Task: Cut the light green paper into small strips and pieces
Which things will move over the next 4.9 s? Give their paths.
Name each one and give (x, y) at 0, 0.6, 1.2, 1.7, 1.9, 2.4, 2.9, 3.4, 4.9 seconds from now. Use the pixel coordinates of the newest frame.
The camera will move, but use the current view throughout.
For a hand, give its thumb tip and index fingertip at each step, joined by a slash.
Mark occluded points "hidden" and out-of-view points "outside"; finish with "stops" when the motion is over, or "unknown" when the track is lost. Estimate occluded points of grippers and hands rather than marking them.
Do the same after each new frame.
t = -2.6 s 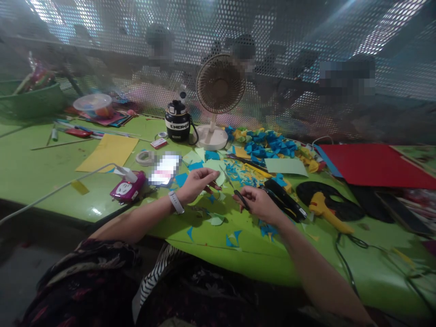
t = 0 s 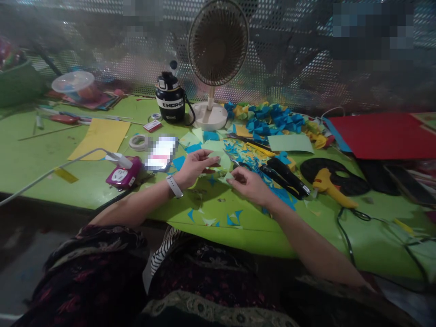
light green paper petal: (223, 163) (225, 179) (226, 190) stops
light green paper petal: (227, 179) (238, 167) (230, 164) hidden hidden hidden hidden (231, 162) (231, 162)
small light green paper piece: hidden (195, 163) (195, 163) (207, 167) (201, 165) (217, 160) (228, 166) (228, 169) (229, 172)
left hand: (221, 158)/(215, 156) (226, 176)/(223, 173) (225, 188)/(224, 183) (213, 146)/(212, 146) (205, 136)/(204, 137) (223, 161)/(223, 157) (227, 164)/(221, 167) (233, 179)/(233, 173) (231, 174)/(229, 176)
right hand: (224, 181)/(229, 182) (239, 165)/(240, 160) (236, 166)/(235, 156) (207, 166)/(212, 161) (203, 169)/(209, 163) (216, 168)/(221, 173) (230, 177)/(226, 174) (234, 172)/(233, 173) (229, 173)/(237, 177)

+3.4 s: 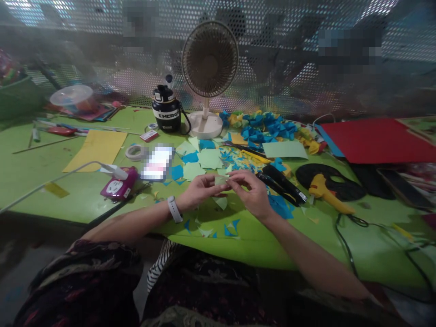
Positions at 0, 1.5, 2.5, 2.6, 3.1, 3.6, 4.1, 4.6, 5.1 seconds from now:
left hand: (229, 188)/(229, 182) (226, 183)/(225, 185) (227, 186)/(221, 189) (227, 188)/(222, 190) (220, 171)/(218, 174) (222, 173)/(215, 182) (226, 183)/(221, 188) (226, 188)/(228, 189) (227, 187)/(227, 191)
right hand: (229, 181)/(229, 182) (225, 182)/(233, 186) (224, 186)/(230, 189) (222, 187)/(230, 190) (235, 175)/(239, 183) (230, 187)/(229, 179) (229, 186)/(227, 187) (228, 182)/(231, 186) (228, 182)/(231, 187)

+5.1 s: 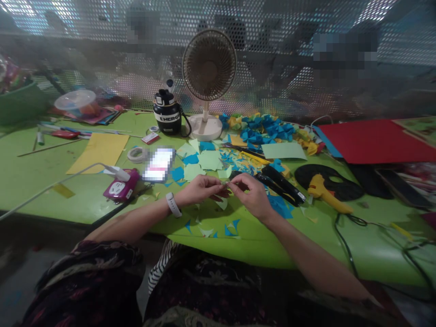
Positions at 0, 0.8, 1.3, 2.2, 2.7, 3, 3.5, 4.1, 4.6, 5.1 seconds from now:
black-handled scissors: (234, 174) (234, 174) (234, 174) (237, 175) (243, 177) (243, 169) (231, 183) stops
small light green paper piece: (226, 184) (227, 192) (228, 190) (221, 181) (221, 178) (219, 174) (216, 168) (218, 171) stops
left hand: (227, 187)/(227, 191) (228, 194)/(227, 199) (230, 194)/(226, 200) (225, 180)/(219, 184) (224, 178)/(218, 182) (221, 171)/(215, 175) (218, 166)/(211, 171) (218, 168)/(212, 173) stops
right hand: (228, 183)/(231, 187) (225, 185)/(234, 196) (228, 183)/(236, 193) (240, 184)/(245, 182) (247, 188)/(251, 188) (245, 179)/(251, 176) (224, 192)/(233, 189) (223, 194)/(232, 192) stops

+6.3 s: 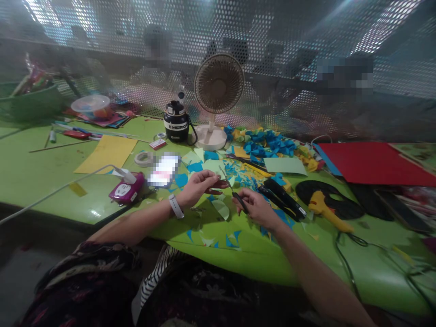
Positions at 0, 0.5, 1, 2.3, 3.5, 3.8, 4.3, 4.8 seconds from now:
black-handled scissors: (236, 194) (236, 194) (237, 194) (239, 194) (235, 194) (235, 194) (235, 194) (243, 186)
right hand: (227, 199)/(238, 203) (228, 201)/(239, 203) (229, 200)/(241, 202) (231, 199)/(242, 202) (227, 201)/(237, 204) (226, 200)/(237, 204) (227, 198)/(237, 203) (236, 185)/(243, 190)

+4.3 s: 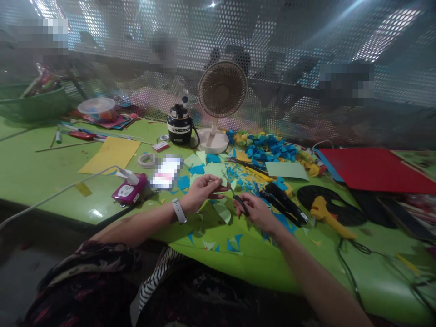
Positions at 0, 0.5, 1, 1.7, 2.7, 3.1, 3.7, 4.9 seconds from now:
black-handled scissors: (237, 197) (245, 189) (241, 183) (239, 185) stops
light green paper petal: (223, 213) (223, 213) (223, 213) (223, 213) (223, 213) (229, 196) (231, 196) (232, 199)
light green paper petal: (233, 184) (233, 184) (233, 184) hidden (236, 189) (230, 194) (232, 196) (233, 198)
small light green paper piece: (224, 182) (222, 179) (220, 182) (222, 189) (223, 194) (228, 195) (230, 195) (232, 198)
left hand: (224, 180)/(219, 182) (222, 176)/(218, 179) (222, 181)/(224, 178) (225, 192)/(226, 169) (227, 204)/(225, 197) (229, 200)/(231, 196) (231, 199)/(228, 194) (231, 197)/(227, 197)
right hand: (229, 201)/(238, 207) (237, 189)/(244, 194) (238, 187)/(246, 193) (241, 188)/(243, 189) (241, 192)/(243, 195) (235, 197)/(238, 201) stops

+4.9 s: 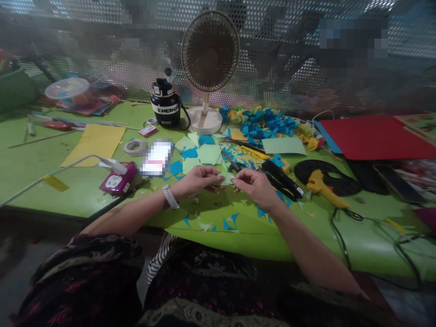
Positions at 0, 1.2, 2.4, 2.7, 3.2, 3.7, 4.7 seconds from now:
light green paper petal: (227, 180) (227, 179) (224, 180) (222, 179) (223, 187) (227, 192) hidden
light green paper petal: (228, 179) (227, 178) (225, 179) (222, 179) (223, 187) (227, 192) hidden
small light green paper piece: (226, 179) (226, 179) (224, 180) (222, 179) (223, 187) (227, 192) hidden
large black stapler: (282, 180) (282, 180) (280, 179) (292, 176) (248, 195) (251, 196) (244, 196)
left hand: (225, 179)/(222, 179) (224, 184)/(219, 183) (221, 181)/(216, 180) (220, 179)/(215, 179) (222, 186)/(217, 186) (230, 193)/(223, 191) (229, 194)/(222, 190)
right hand: (228, 181)/(236, 184) (229, 180)/(232, 171) (268, 176)/(271, 166) (283, 175)/(284, 162) (243, 198)/(236, 185) (230, 172)/(230, 165) (214, 168)/(219, 158)

